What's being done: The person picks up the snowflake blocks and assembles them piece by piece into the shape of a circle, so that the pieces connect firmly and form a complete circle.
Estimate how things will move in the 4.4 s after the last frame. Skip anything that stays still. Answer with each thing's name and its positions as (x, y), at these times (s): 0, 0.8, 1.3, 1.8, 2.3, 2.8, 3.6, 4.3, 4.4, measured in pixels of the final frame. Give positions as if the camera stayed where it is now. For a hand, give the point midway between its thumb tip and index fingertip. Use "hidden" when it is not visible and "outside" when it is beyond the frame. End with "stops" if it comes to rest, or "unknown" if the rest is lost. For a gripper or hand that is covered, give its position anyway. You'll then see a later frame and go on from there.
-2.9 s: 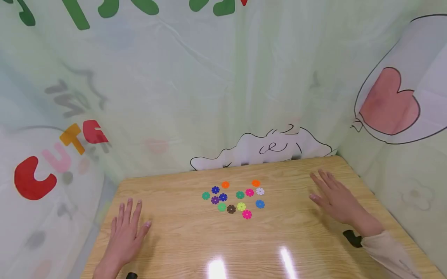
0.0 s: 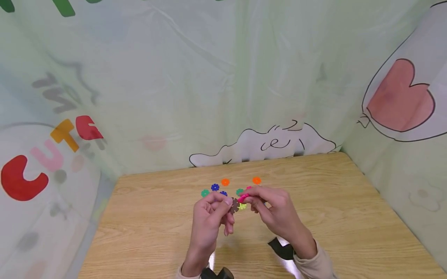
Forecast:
brown snowflake block: (234, 205) (236, 207) (235, 205) (229, 200) (227, 197) (228, 197) (234, 206) (234, 210) (234, 211)
pink snowflake block: (243, 198) (243, 202) (242, 201) (235, 196) (230, 191) (230, 189) (240, 200) (241, 206) (241, 207)
light blue snowflake block: (260, 203) (260, 203) (260, 203) (260, 203) (260, 203) (262, 200) (254, 190) (252, 201) (253, 201)
left hand: (243, 202) (245, 204) (244, 201) (238, 196) (235, 196) (238, 194) (244, 201) (244, 205) (244, 206)
right hand: (253, 198) (255, 201) (255, 198) (247, 195) (269, 192) (270, 202) (264, 190) (262, 202) (261, 202)

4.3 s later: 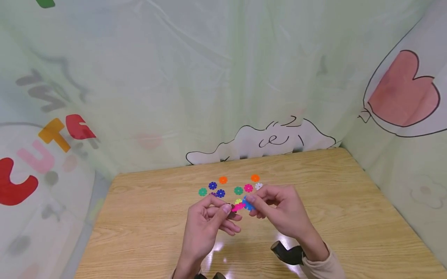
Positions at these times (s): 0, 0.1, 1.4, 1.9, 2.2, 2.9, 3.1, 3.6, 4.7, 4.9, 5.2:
brown snowflake block: (230, 212) (230, 212) (228, 223) (219, 218) (224, 216) (226, 217) (226, 218) (234, 224) (236, 227) (236, 227) (227, 220)
pink snowflake block: (238, 207) (238, 208) (230, 213) (219, 208) (223, 205) (223, 205) (223, 206) (232, 212) (233, 216) (234, 216) (226, 208)
light blue snowflake block: (249, 203) (249, 203) (236, 201) (224, 196) (225, 192) (226, 193) (224, 193) (234, 197) (237, 202) (238, 202) (227, 196)
yellow snowflake block: (239, 201) (239, 201) (239, 201) (239, 201) (239, 201) (246, 201) (242, 188) (243, 189) (243, 198) (244, 199) (233, 190)
left hand: (241, 206) (241, 206) (242, 204) (230, 199) (234, 195) (232, 196) (232, 197) (241, 200) (245, 202) (246, 202) (236, 196)
right hand: (259, 202) (259, 203) (245, 198) (250, 198) (249, 203) (256, 203) (253, 191) (254, 193) (258, 197) (257, 197) (265, 178)

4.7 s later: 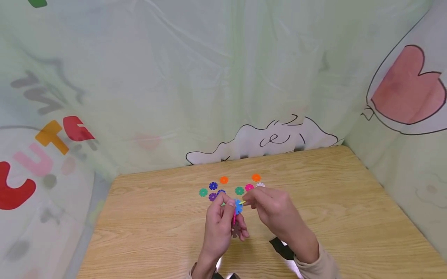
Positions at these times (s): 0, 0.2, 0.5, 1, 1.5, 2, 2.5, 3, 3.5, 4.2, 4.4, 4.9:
brown snowflake block: (237, 229) (237, 229) (228, 221) (224, 218) (221, 223) (225, 215) (240, 220) (244, 223) (248, 225) (244, 230) (243, 231) (241, 233)
pink snowflake block: (234, 219) (234, 218) (226, 210) (222, 207) (219, 212) (223, 206) (235, 210) (239, 214) (242, 218) (239, 221) (238, 222) (235, 224)
light blue snowflake block: (237, 207) (237, 207) (228, 200) (224, 197) (221, 202) (222, 196) (234, 200) (236, 204) (237, 208) (236, 211) (236, 212) (234, 214)
yellow snowflake block: (242, 203) (243, 204) (232, 194) (226, 189) (222, 193) (221, 187) (233, 191) (236, 196) (235, 199) (236, 202) (236, 202) (232, 205)
pink snowflake block: (249, 188) (249, 188) (249, 188) (249, 188) (250, 200) (249, 181) (242, 183) (242, 184) (239, 187) (240, 191) (241, 193) (237, 195)
left hand: (246, 204) (247, 203) (237, 197) (232, 192) (228, 197) (229, 192) (242, 196) (246, 200) (245, 202) (246, 202) (245, 202) (242, 206)
right hand: (259, 199) (258, 198) (266, 179) (260, 185) (260, 199) (259, 180) (257, 179) (257, 180) (253, 183) (255, 186) (254, 188) (249, 191)

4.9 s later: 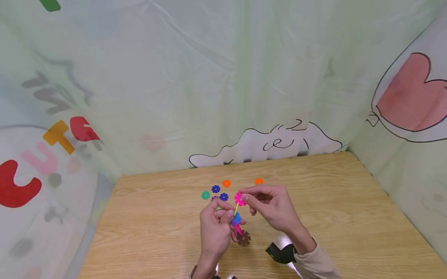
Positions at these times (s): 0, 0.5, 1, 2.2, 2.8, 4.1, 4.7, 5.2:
brown snowflake block: (243, 238) (240, 241) (242, 235) (246, 231) (246, 217) (256, 230) (255, 245) (253, 247)
pink snowflake block: (237, 229) (235, 230) (237, 226) (240, 223) (239, 213) (247, 226) (246, 238) (244, 240)
light blue snowflake block: (236, 219) (234, 221) (234, 216) (234, 213) (231, 208) (238, 221) (237, 229) (235, 230)
yellow snowflake block: (236, 209) (234, 211) (235, 206) (234, 202) (227, 198) (234, 211) (236, 217) (234, 218)
pink snowflake block: (241, 199) (239, 202) (240, 196) (237, 193) (226, 188) (233, 201) (237, 206) (236, 208)
white snowflake block: hidden hidden hidden hidden (262, 191) (245, 190) (243, 199) (241, 201)
left hand: (244, 210) (243, 212) (244, 206) (242, 204) (237, 199) (247, 203) (250, 210) (249, 211)
right hand: (252, 195) (249, 199) (251, 193) (253, 188) (269, 189) (256, 190) (254, 197) (253, 198)

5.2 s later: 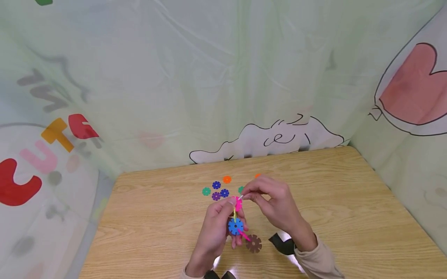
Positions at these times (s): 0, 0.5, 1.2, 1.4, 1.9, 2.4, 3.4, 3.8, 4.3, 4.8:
brown snowflake block: (254, 243) (250, 244) (249, 234) (249, 234) (250, 235) (251, 237) (249, 242) (247, 243) (243, 252) (246, 253)
pink snowflake block: (244, 236) (242, 236) (240, 228) (240, 228) (240, 229) (242, 231) (239, 235) (239, 237) (235, 244) (238, 247)
light blue snowflake block: (235, 226) (233, 226) (230, 222) (230, 222) (231, 223) (232, 223) (230, 227) (229, 228) (227, 233) (229, 237)
yellow snowflake block: (235, 214) (233, 214) (228, 210) (228, 210) (228, 211) (230, 212) (229, 215) (228, 216) (227, 221) (228, 227)
pink snowflake block: (237, 204) (236, 204) (227, 200) (226, 200) (227, 201) (227, 202) (231, 205) (231, 206) (231, 211) (233, 215)
white snowflake block: (242, 197) (239, 199) (232, 191) (231, 190) (232, 191) (234, 192) (234, 195) (234, 196) (236, 202) (237, 206)
teal snowflake block: (241, 190) (241, 190) (241, 190) (242, 190) (247, 198) (249, 186) (244, 188) (244, 189) (246, 192) (249, 195)
left hand: (249, 207) (250, 207) (239, 200) (234, 198) (236, 200) (239, 201) (243, 205) (243, 208) (242, 213) (242, 219)
right hand: (254, 194) (252, 196) (257, 183) (250, 190) (255, 197) (260, 188) (256, 183) (255, 185) (257, 190) (263, 193)

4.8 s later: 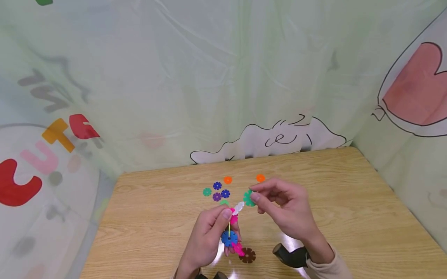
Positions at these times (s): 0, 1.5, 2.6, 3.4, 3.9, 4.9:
brown snowflake block: (247, 255) (243, 256) (246, 234) (247, 233) (248, 235) (258, 257)
pink snowflake block: (238, 249) (236, 252) (237, 230) (236, 231) (236, 234) (246, 254)
light blue snowflake block: (229, 239) (229, 244) (227, 224) (226, 229) (226, 233) (235, 249)
yellow snowflake block: (229, 229) (228, 236) (223, 213) (219, 220) (219, 224) (229, 237)
pink snowflake block: (233, 217) (232, 221) (221, 202) (216, 211) (216, 214) (227, 226)
white snowflake block: (238, 208) (238, 214) (225, 193) (215, 200) (214, 204) (226, 214)
teal snowflake block: (250, 198) (245, 206) (231, 185) (217, 191) (215, 195) (228, 203)
light green snowflake block: (224, 203) (224, 203) hidden (235, 208) (240, 200) (239, 196)
left hand: (243, 221) (243, 225) (232, 200) (227, 197) (227, 194) (239, 206)
right hand: (264, 195) (258, 205) (251, 186) (242, 211) (248, 202) (251, 195)

